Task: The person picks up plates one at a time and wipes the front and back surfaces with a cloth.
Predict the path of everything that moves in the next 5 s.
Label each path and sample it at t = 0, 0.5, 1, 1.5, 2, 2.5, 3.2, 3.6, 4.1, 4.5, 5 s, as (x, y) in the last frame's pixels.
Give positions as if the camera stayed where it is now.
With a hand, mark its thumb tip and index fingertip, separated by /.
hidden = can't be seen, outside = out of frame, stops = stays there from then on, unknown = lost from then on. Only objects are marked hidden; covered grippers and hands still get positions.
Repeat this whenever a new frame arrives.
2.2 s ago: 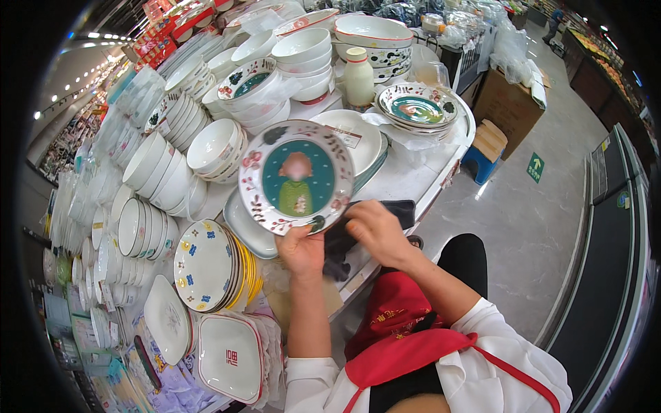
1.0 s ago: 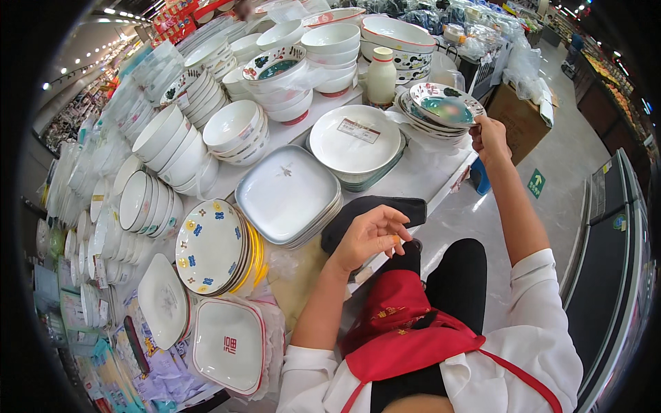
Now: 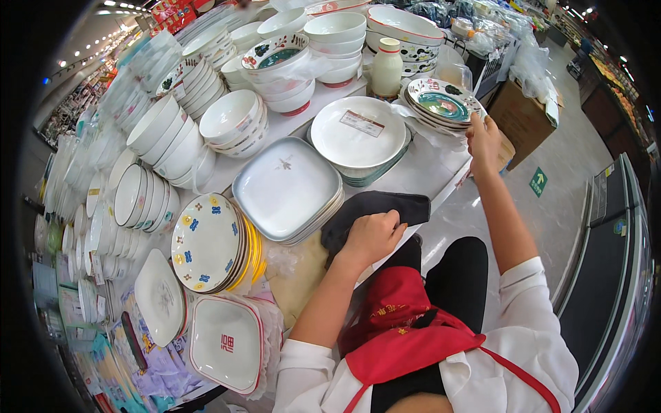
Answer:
white plate with price label: (358, 131) (354, 131) (356, 133) (356, 132) (355, 131) (360, 132) (396, 148) (413, 215) (410, 217) (411, 211) (407, 206)
left hand: (404, 227)/(391, 226) (404, 217)/(390, 221) (405, 218)/(392, 222) (406, 220)/(392, 224) (406, 220)/(393, 223) (407, 220)/(392, 222) (383, 201)/(383, 204) (354, 184)/(388, 186) (375, 219)/(389, 199) (372, 216)/(385, 192) (369, 213)/(382, 193)
right hand: (472, 113)/(472, 114) (377, 131)/(377, 125) (375, 135)/(380, 129) (380, 134)/(383, 132) (390, 119)/(391, 112) (399, 133)/(409, 133) (445, 137)/(439, 130) (457, 199)/(457, 192) (454, 197)/(441, 197) (472, 177)/(447, 165) unknown

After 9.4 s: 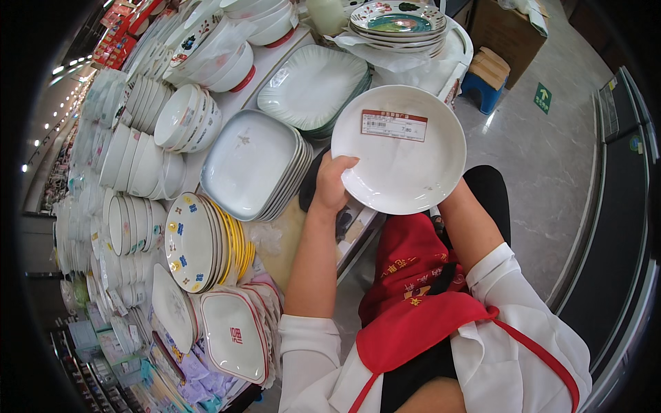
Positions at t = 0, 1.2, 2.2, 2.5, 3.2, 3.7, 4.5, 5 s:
white plate with price label: (399, 150) (332, 143) (331, 147) (340, 158) (401, 146) (258, 100) (306, 102) (366, 126)
dark gray cloth: (308, 189) (308, 189) (308, 189) (308, 189) (308, 189) (308, 189) (358, 167) (363, 89)
left hand: (353, 159)/(367, 144) (325, 142)/(378, 153) (329, 137)/(351, 133) (359, 154)/(360, 153) (346, 152)/(344, 142) (257, 171)/(253, 134) (320, 162)/(311, 139) (366, 175)/(364, 147)

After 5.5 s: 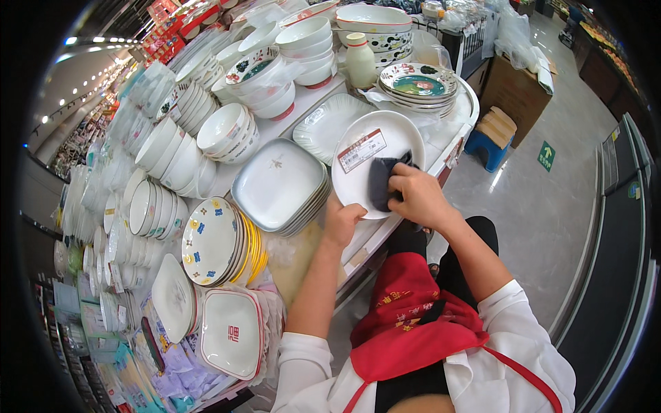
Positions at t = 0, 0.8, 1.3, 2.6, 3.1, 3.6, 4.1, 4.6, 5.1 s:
white plate with price label: (377, 163) (370, 160) (363, 158) (333, 151) (365, 158) (381, 163) (356, 156) (357, 157) (392, 169)
dark gray cloth: (385, 180) (388, 188) (387, 204) (389, 168) (370, 194) (402, 138) (373, 216) (408, 145) (359, 152)
left hand: (360, 210)/(363, 179) (358, 206)/(356, 176) (355, 205)/(350, 172) (333, 199)/(316, 173) (345, 205)/(336, 178) (361, 205)/(358, 178) (346, 204)/(341, 174) (352, 204)/(347, 169) (368, 217)/(370, 180)
right hand: (396, 200)/(397, 193) (394, 185)/(392, 180) (391, 199)/(389, 186) (394, 170)/(394, 151) (383, 202)/(370, 186) (415, 146)/(411, 127) (385, 216)/(368, 204) (425, 133)/(426, 119) (374, 168)/(366, 149)

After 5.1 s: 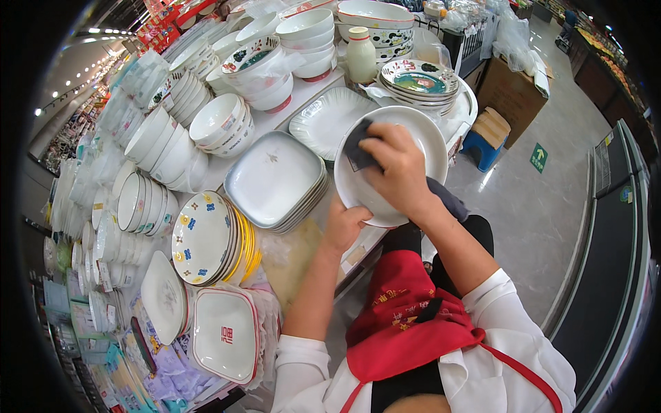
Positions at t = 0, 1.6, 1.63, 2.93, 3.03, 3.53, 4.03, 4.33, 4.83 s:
white plate with price label: (391, 165) (384, 174) (385, 174) (370, 159) (359, 157) (354, 152) (365, 155) (336, 148) (337, 147)
dark gray cloth: (362, 147) (381, 139) (382, 138) (406, 153) (400, 170) (397, 181) (393, 180) (369, 217) (413, 174)
left hand: (366, 214)/(368, 176) (361, 213)/(363, 175) (362, 212)/(363, 174) (355, 207)/(347, 167) (351, 205)/(338, 165) (347, 201)/(336, 165) (351, 205)/(336, 172) (338, 199)/(324, 171) (342, 202)/(318, 162)
right hand: (374, 164)/(367, 144) (399, 136)/(383, 119) (400, 135)/(385, 118) (412, 134)/(412, 121) (409, 151)/(411, 146) (410, 150)/(414, 136) (394, 165)/(391, 163) (371, 197)/(362, 203) (431, 148)/(423, 147)

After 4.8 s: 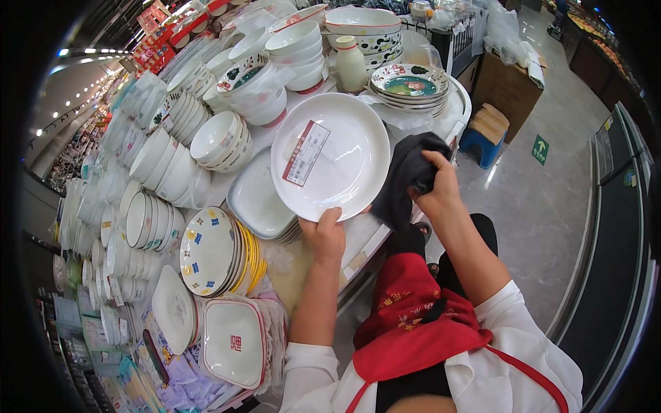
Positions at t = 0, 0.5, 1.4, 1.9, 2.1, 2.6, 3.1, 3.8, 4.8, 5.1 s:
white plate with price label: (330, 157) (361, 163) (358, 163) stops
dark gray cloth: (408, 178) (406, 179) (408, 153) (410, 157) stops
left hand: (339, 211)/(314, 173) (350, 216)/(332, 181) (351, 214)/(337, 180) (353, 216)/(337, 182) (351, 215)/(336, 182) (351, 215)/(338, 183) (350, 217)/(335, 183) (350, 215)/(336, 183) (350, 218)/(337, 185) (347, 218)/(331, 182)
right hand: (423, 151)/(416, 150) (391, 146)/(396, 143) (394, 154)/(393, 152) (397, 159)/(394, 157) stops

